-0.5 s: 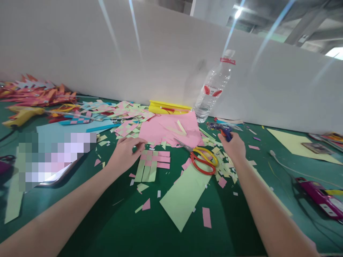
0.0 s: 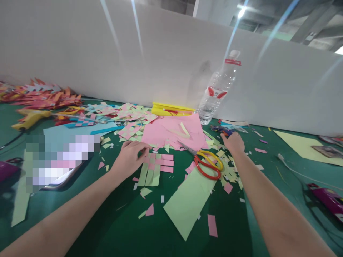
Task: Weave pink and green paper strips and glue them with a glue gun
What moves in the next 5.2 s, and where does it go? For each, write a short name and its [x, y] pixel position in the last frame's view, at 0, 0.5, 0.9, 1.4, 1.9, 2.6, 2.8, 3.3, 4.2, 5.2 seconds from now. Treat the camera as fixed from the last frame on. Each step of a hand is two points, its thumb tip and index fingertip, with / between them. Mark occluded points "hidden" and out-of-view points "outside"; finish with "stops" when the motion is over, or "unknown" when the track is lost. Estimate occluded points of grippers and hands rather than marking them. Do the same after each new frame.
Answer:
red and yellow scissors: [203, 160] [203, 160] [200, 159] [201, 154] [194, 165] [196, 168] [199, 168] [200, 165] [197, 170] [196, 170]
right hand: [222, 134]/[232, 134] [203, 154]/[206, 151] [201, 161]/[201, 155] [204, 157]/[204, 147] [197, 170]/[194, 158] [200, 172]/[194, 162] [203, 172]/[197, 163] [202, 170]/[199, 158] [202, 176]/[196, 166] [199, 175]/[195, 166]

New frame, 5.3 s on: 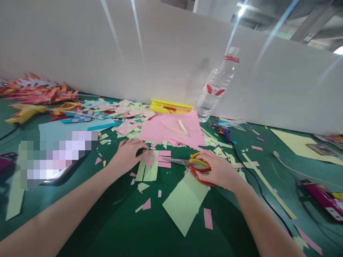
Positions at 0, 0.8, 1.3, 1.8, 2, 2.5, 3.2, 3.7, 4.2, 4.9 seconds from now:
red and yellow scissors: [194, 166] [209, 160] [213, 152] [216, 152] [215, 152] [216, 152] [215, 152] [215, 152] [216, 152] [222, 155]
woven pink and green paper strips: [152, 162] [152, 162] [152, 162] [153, 161] [155, 160] [156, 159] [153, 152] [135, 124] [154, 144] [158, 131]
wide light green paper piece: [186, 199] [186, 199] [196, 175] stops
left hand: [147, 151]/[148, 151] [147, 151]/[147, 151] [146, 151]/[147, 152] [146, 151]/[148, 152] [146, 150]/[148, 151] [151, 157]/[148, 150] [147, 143]/[144, 143] [119, 127]/[119, 123] [146, 146]/[146, 150] [149, 144]/[150, 144]
right hand: [198, 171]/[194, 162] [211, 166]/[206, 156] [212, 154]/[215, 149] [214, 151]/[220, 150] [215, 151]/[220, 150] [215, 152]/[220, 151] [215, 152]/[220, 151] [217, 149]/[218, 147] [215, 149]/[214, 146] [191, 150]/[191, 143]

